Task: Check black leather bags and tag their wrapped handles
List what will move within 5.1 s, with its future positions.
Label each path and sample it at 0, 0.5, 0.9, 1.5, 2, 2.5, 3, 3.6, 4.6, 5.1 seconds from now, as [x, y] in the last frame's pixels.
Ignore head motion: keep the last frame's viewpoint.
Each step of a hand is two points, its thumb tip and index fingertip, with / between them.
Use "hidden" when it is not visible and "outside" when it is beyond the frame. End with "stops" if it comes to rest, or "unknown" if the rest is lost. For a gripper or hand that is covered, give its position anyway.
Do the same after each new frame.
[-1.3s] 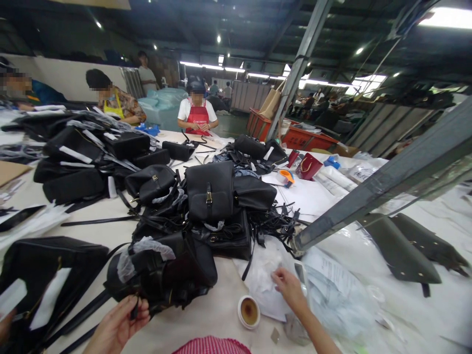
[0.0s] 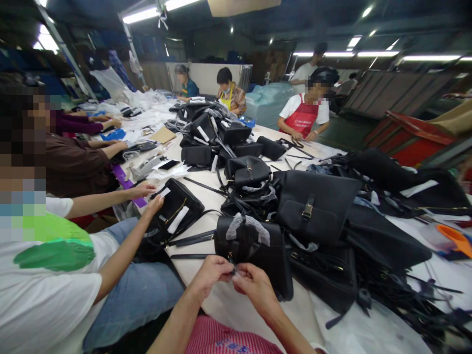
small clear plastic wrap piece: [237, 278] [230, 285] [232, 281] [231, 275] [230, 277] [231, 276] [232, 276] [231, 273] [231, 263] [231, 265]
right hand: [233, 279]/[233, 272] [229, 273]/[232, 284] [234, 268]/[231, 278] [234, 263]/[229, 266] [231, 267]/[229, 265] [234, 269]/[235, 265] [237, 269]/[237, 266] [237, 267]/[234, 266] [233, 256]/[232, 263] [233, 257]/[234, 266]

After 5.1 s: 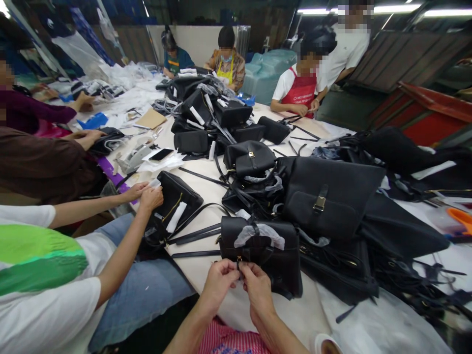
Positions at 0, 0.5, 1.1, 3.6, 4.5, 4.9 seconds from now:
left hand: [239, 272]/[238, 274] [240, 269]/[236, 274] [243, 265]/[238, 274] [243, 266]/[238, 272] [239, 276]/[239, 280] [234, 276]/[229, 258]

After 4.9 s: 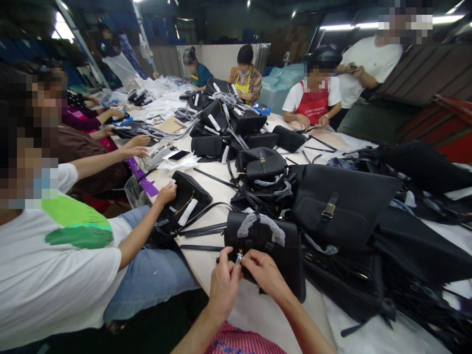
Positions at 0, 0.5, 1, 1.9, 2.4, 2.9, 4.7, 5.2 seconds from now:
black leather backpack: [264, 251] [265, 251] [265, 253] [265, 255] [265, 257] [266, 257] [265, 264] [269, 278]
small clear plastic wrap piece: [239, 260] [241, 262] [240, 263] [239, 271] [240, 268] [240, 267] [239, 281] hidden
left hand: [236, 265]/[233, 249] [238, 265]/[241, 259] [242, 265]/[241, 264] [235, 263]/[234, 270] [238, 272]/[240, 270] [239, 270]/[238, 268] [241, 284]/[235, 280] unknown
right hand: [243, 258]/[247, 270] [246, 261]/[246, 272] [242, 263]/[241, 271] [242, 268]/[244, 273] [242, 269]/[245, 276] [239, 267]/[238, 273] [298, 287]/[285, 283] unknown

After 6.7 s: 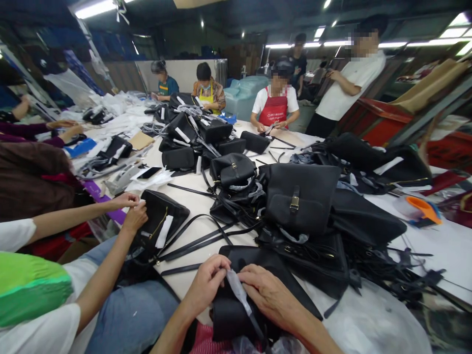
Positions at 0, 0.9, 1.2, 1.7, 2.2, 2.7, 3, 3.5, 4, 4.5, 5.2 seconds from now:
left hand: [227, 271]/[230, 276] [230, 266]/[241, 257] [232, 267]/[240, 268] [233, 261]/[234, 256] [236, 266]/[235, 265] [228, 289]/[236, 263] [231, 267]/[231, 271] [233, 271]/[233, 274] [238, 266]/[235, 272] [236, 263]/[230, 266] [236, 263]/[231, 266]
right hand: [246, 285]/[232, 288] [235, 268]/[237, 258] [234, 266]/[238, 260] [233, 269]/[237, 260] [233, 272]/[238, 264] [237, 268]/[243, 265] [236, 270]/[243, 267] [237, 270]/[244, 268] [236, 278]/[242, 275] [232, 279]/[237, 268] [242, 273]/[234, 267]

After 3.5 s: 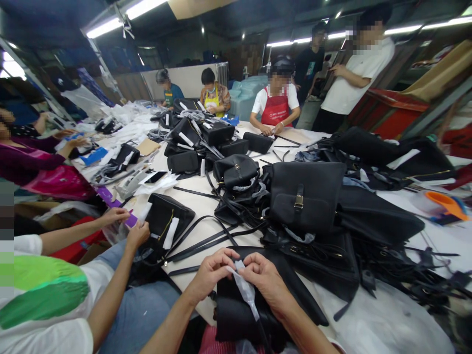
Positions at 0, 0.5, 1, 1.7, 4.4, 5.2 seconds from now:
black leather backpack: [260, 300] [259, 301] [259, 301] [260, 300] hidden [190, 181]
black leather backpack: [305, 197] [305, 197] [305, 197] [305, 197] [305, 197] [296, 192]
right hand: [238, 269]/[247, 267] [238, 277]/[244, 275] [234, 279]/[240, 267] [244, 272]/[237, 267] unknown

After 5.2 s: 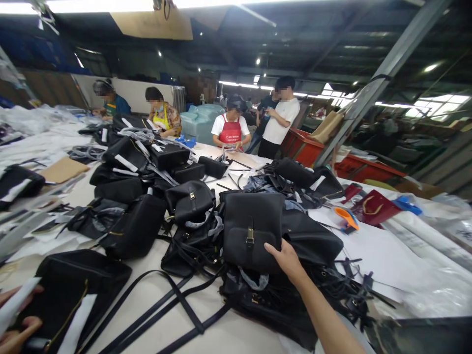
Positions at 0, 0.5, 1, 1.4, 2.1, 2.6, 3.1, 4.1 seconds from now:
black leather backpack: [252, 231] [244, 306] outside outside outside outside outside outside

